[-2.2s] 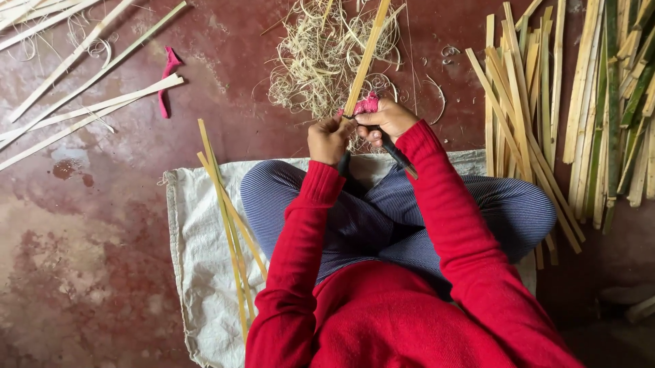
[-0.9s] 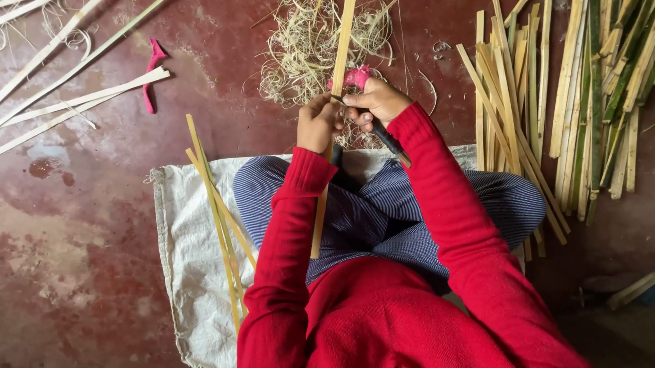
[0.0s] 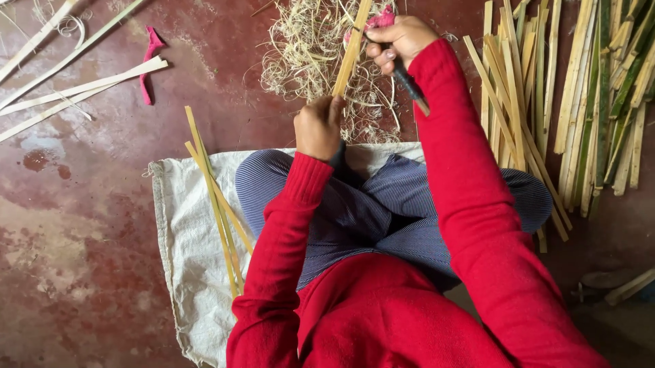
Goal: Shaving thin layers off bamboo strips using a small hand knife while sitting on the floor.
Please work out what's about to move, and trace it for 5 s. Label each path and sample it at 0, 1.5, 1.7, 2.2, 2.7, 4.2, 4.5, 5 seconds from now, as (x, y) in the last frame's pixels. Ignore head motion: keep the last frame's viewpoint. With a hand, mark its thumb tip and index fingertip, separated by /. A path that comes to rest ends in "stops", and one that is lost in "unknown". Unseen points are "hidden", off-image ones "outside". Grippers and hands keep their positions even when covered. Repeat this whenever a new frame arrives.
flat yellow bamboo strip: (342, 80) (354, 44) (350, 47) (350, 56) (348, 95) (344, 89) (342, 89) (341, 132)
small black-handled knife: (399, 72) (400, 91) (398, 90) (396, 87) (455, 51) (383, 123) (381, 120) (420, 89)
left hand: (338, 99)/(342, 103) (355, 54)/(356, 46) (353, 61)/(352, 58) (351, 68)/(351, 77) (345, 101)/(344, 103) (347, 103)/(346, 115) (344, 99)/(346, 122) (338, 139)/(339, 160)
right hand: (369, 35)/(370, 33) (365, 53)/(358, 44) (362, 56)/(358, 55) (362, 56)/(360, 52) (431, 7)/(423, 7) (348, 98)/(348, 95) (347, 93)/(351, 93) (396, 54)/(393, 51)

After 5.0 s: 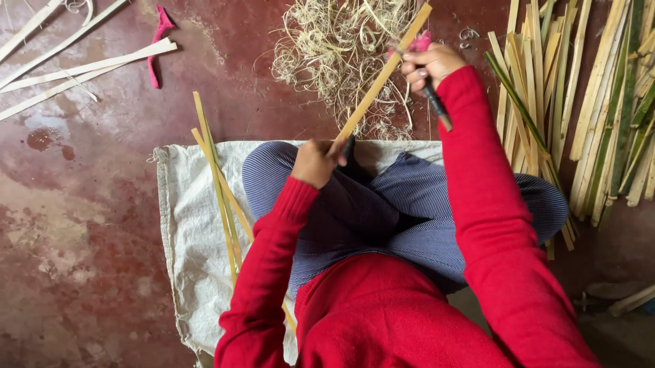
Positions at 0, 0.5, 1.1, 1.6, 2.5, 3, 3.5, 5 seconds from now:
flat yellow bamboo strip: (346, 131) (337, 117) (353, 96) (357, 94) (345, 103) (349, 97) stops
small black-handled knife: (429, 90) (399, 123) (389, 132) (388, 129) (385, 139) (383, 139) (388, 132) (386, 133)
left hand: (342, 139)/(343, 160) (333, 115)/(346, 114) (353, 104)/(353, 121) (357, 104)/(349, 129) (342, 117)/(351, 115) (349, 115)/(350, 128) stops
right hand: (405, 53)/(402, 50) (376, 82)/(360, 70) (354, 103)/(358, 102) (358, 99)/(359, 99) (355, 107)/(355, 105) (347, 109)/(352, 109) (355, 102)/(361, 105) (351, 104)/(360, 104)

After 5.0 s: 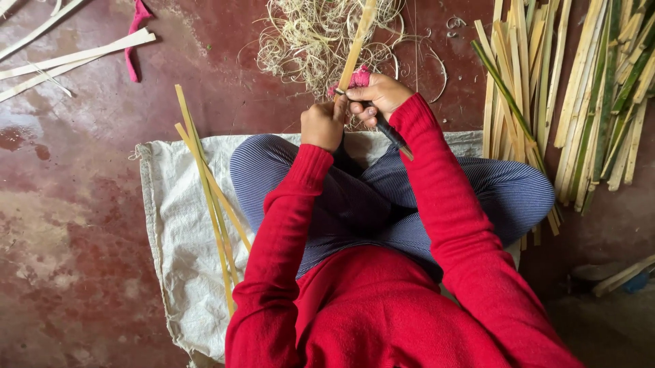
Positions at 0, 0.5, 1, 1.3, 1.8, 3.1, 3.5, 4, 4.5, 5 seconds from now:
flat yellow bamboo strip: (344, 84) (344, 112) (342, 113) (337, 96) (342, 87) (348, 107) (344, 129) (343, 109) (354, 94) (355, 107)
small black-handled knife: (381, 122) (403, 94) (406, 103) (378, 135) (381, 128) (398, 103) (403, 101) (391, 126) (385, 130) (397, 117)
left hand: (345, 97)/(346, 120) (341, 122)/(342, 150) (337, 128)/(346, 130) (335, 103)/(342, 97) (350, 103)/(342, 119) (346, 119)/(347, 131) (342, 139)/(342, 153) (340, 117)/(348, 119) (350, 113)/(349, 113) (353, 117)/(351, 129)
right hand: (345, 90)/(355, 90) (376, 59)/(374, 54) (384, 59)/(380, 53) (344, 103)/(340, 97) (349, 96)/(349, 96) (374, 65)/(365, 64) (381, 67)/(378, 61) (364, 92)/(362, 88) (352, 103)/(360, 99) (369, 90)/(367, 87)

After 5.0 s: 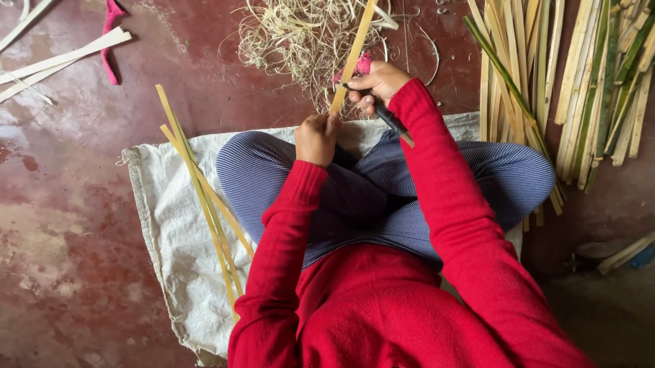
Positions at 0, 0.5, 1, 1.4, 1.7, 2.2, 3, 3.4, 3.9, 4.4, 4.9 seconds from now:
flat yellow bamboo strip: (337, 104) (331, 129) (326, 151) (322, 174) (332, 159) (330, 118) (339, 101) (340, 120) (326, 114) (328, 107) (333, 101)
small black-handled knife: (381, 110) (389, 96) (391, 96) (386, 105) (412, 84) (374, 138) (375, 134) (388, 113) (382, 135) (373, 139) (374, 137)
left hand: (335, 115)/(335, 127) (330, 141)/(332, 150) (325, 162)/(329, 173) (322, 187)/(328, 200) (318, 170)/(333, 168) (330, 121)/(339, 115) (339, 114)/(338, 126) (342, 126)/(342, 147) (326, 122)/(332, 123) (334, 117)/(336, 117) (341, 116)/(334, 122)
right hand: (348, 86)/(346, 83) (359, 72)/(357, 65) (362, 68)/(364, 68) (363, 75)/(360, 76) (391, 41)/(392, 43) (343, 110)/(341, 111) (339, 107)/(350, 109) (361, 83)/(358, 80) (348, 100)/(341, 82) (336, 111)/(332, 106) (339, 108)/(345, 111)

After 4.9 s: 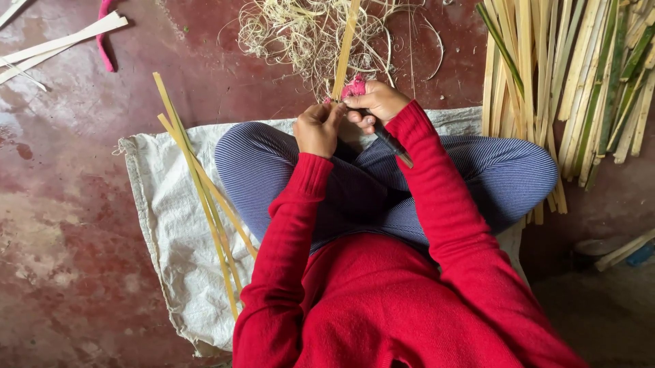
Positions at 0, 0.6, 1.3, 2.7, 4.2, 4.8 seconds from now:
flat yellow bamboo strip: (338, 92) (336, 116) (336, 124) (334, 98) (336, 91) (344, 107)
small black-handled knife: (379, 130) (390, 103) (403, 95) (376, 119) (372, 130) (387, 117)
left hand: (345, 107)/(338, 114) (340, 127)/(336, 135) (335, 135)/(341, 135) (340, 109)/(333, 124) (333, 110)/(336, 121) (340, 119)/(336, 128)
right hand: (344, 100)/(350, 102) (364, 67)/(357, 64) (376, 54)/(369, 51) (344, 85)/(350, 85) (337, 98)/(340, 99) (358, 80)/(351, 75)

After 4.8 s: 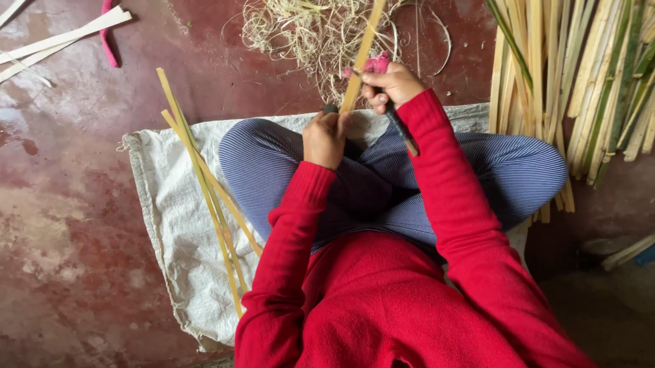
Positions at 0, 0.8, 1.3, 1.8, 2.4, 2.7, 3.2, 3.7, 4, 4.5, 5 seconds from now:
flat yellow bamboo strip: (348, 104) (344, 130) (336, 115) (347, 125) (350, 114) (347, 114) (339, 87) (342, 95) (342, 97) (347, 104) (344, 92)
small black-handled knife: (392, 114) (409, 95) (381, 130) (404, 108) (412, 90) (438, 73) (384, 128) (381, 122) (384, 119) (391, 110) (380, 139)
left hand: (344, 116)/(340, 126) (341, 139)/(343, 146) (335, 122)/(334, 124) (339, 141)/(339, 140) (342, 136)/(344, 140) (337, 139)/(340, 144) (333, 110)/(332, 108) (336, 120)/(335, 117) (336, 125)/(335, 122) (341, 131)/(340, 128) (337, 121)/(338, 118)
right hand: (363, 76)/(356, 72) (381, 60)/(382, 56) (347, 100)/(347, 92) (378, 76)/(376, 73) (386, 60)/(382, 58) (432, 33)/(424, 31) (353, 98)/(355, 98) (352, 91)/(355, 90) (355, 87)/(358, 86) (367, 78)/(372, 77) (347, 109)/(351, 109)

